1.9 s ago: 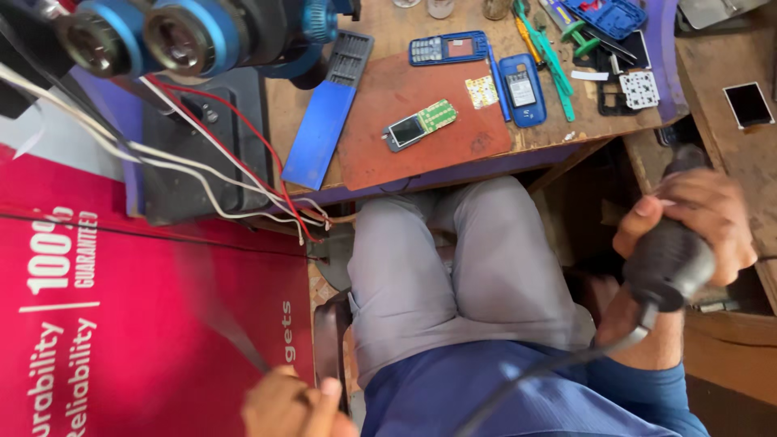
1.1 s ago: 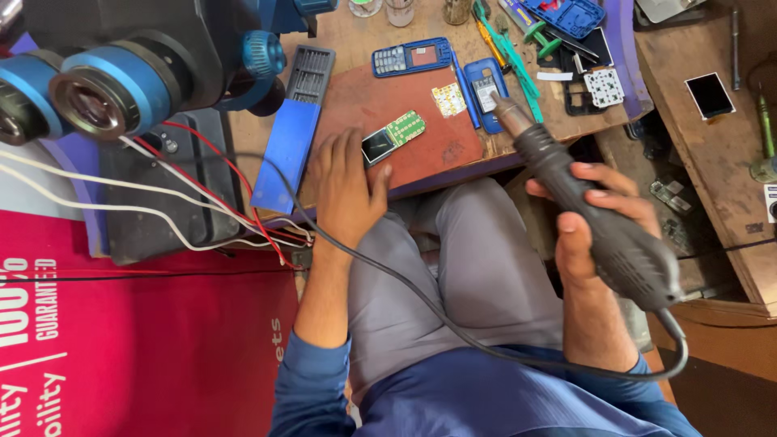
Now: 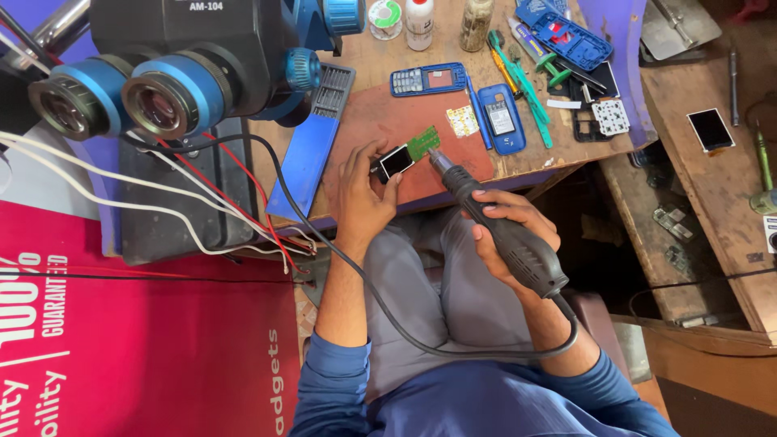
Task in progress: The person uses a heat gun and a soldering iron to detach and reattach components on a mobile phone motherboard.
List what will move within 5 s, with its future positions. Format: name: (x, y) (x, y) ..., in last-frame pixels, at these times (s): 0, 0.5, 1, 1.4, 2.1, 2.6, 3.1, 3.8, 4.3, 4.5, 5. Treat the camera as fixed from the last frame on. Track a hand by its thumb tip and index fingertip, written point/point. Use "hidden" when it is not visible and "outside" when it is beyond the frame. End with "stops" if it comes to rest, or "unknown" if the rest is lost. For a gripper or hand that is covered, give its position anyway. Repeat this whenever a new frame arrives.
black corded heat gun: (500, 226) (497, 224) (490, 218) (485, 216) (499, 213) (494, 210) (489, 212) (491, 216) (484, 219) stops
left hand: (398, 178)/(382, 142) (393, 177)/(380, 148) (393, 177)/(382, 149) (393, 180)/(382, 151) (391, 180)/(381, 151) (392, 179)/(382, 151) (391, 179)/(381, 149) (387, 171)/(373, 143) (384, 169)/(377, 143) stops
right hand: (471, 228)/(488, 209) (468, 223)/(478, 206) (460, 215)/(474, 198) (454, 216)/(467, 199) (468, 208)/(483, 193) (465, 208)/(477, 193) (459, 211)/(472, 195) (462, 211)/(476, 195) (455, 216)/(470, 202) stops

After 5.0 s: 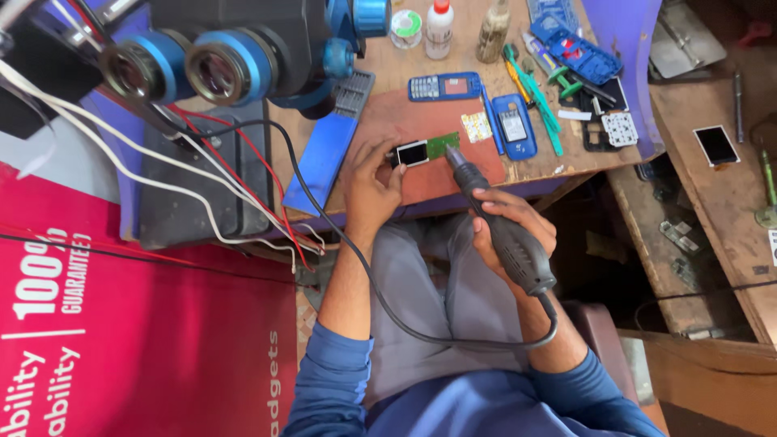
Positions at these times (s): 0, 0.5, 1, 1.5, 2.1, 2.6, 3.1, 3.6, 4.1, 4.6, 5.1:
black corded heat gun: (501, 223) (504, 224) (523, 246) (509, 229) (508, 226) (504, 227) stops
right hand: (474, 215)/(485, 204) (476, 215)/(489, 206) (495, 227)/(505, 223) (479, 222)/(491, 214) (479, 219)/(490, 212) (475, 219)/(486, 212) (467, 225)/(481, 216) stops

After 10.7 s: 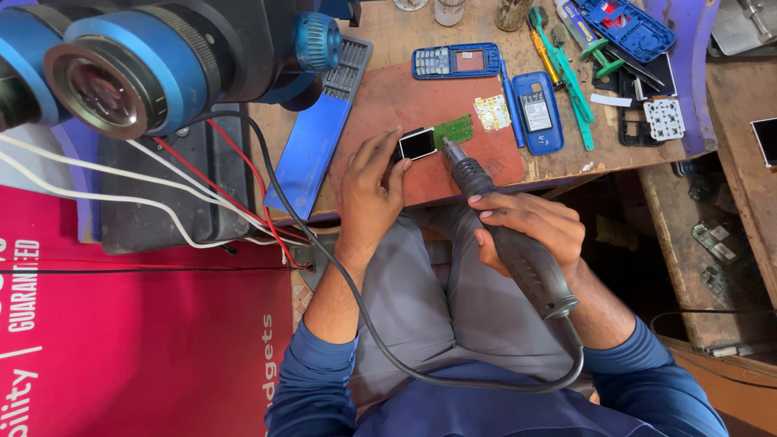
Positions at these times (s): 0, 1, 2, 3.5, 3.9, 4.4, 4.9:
black corded heat gun: (510, 231) (511, 230) (514, 237) (517, 229) (525, 223) (525, 218) (513, 223)
right hand: (476, 224)/(487, 213) (476, 225)/(491, 211) (479, 227)/(490, 216) (479, 223)/(495, 208) (488, 213)/(503, 203) (489, 211)/(505, 201) (478, 221)/(493, 205)

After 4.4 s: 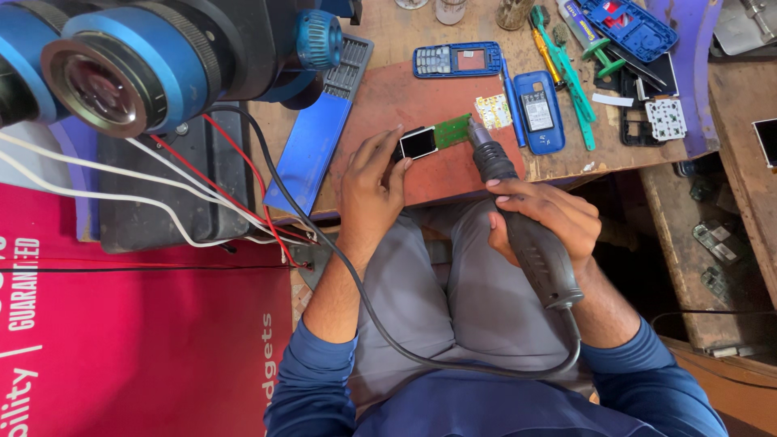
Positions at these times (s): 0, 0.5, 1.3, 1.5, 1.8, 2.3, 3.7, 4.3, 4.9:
black corded heat gun: (524, 216) (512, 221) (519, 230) (527, 226) (517, 232) (512, 221) (513, 226) (514, 227) (527, 226)
right hand: (488, 209)/(505, 199) (477, 219)/(492, 202) (482, 221)/(494, 208) (488, 213)/(503, 203) (480, 223)/(492, 211) (477, 219)/(490, 204) (480, 221)/(493, 206) (479, 223)/(492, 210) (489, 214)/(504, 202)

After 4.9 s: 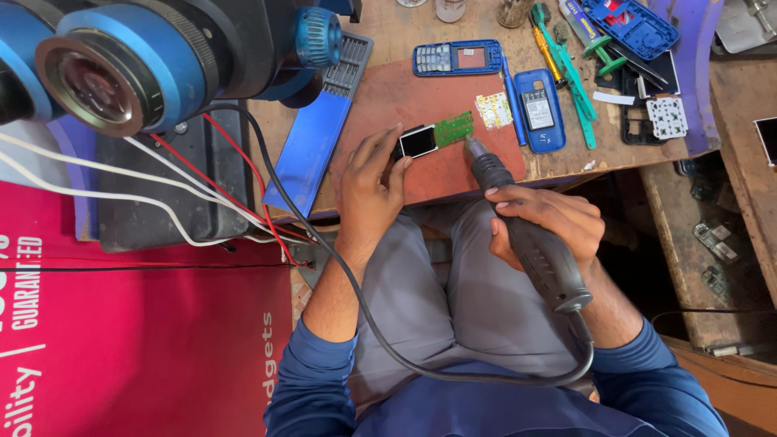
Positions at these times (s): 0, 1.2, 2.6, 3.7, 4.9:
black corded heat gun: (528, 226) (511, 227) (525, 214) (600, 210) (537, 214)
green phone motherboard with screen: (435, 135) (434, 136) (434, 136) (429, 131) (418, 136)
left hand: (408, 162)/(399, 126) (407, 162)/(398, 126) (407, 164)/(399, 127) (464, 165)/(447, 121) (383, 140)/(389, 127)
right hand: (490, 214)/(505, 202) (478, 224)/(490, 210) (489, 208)/(505, 193) (561, 195)/(591, 188) (499, 204)/(516, 190)

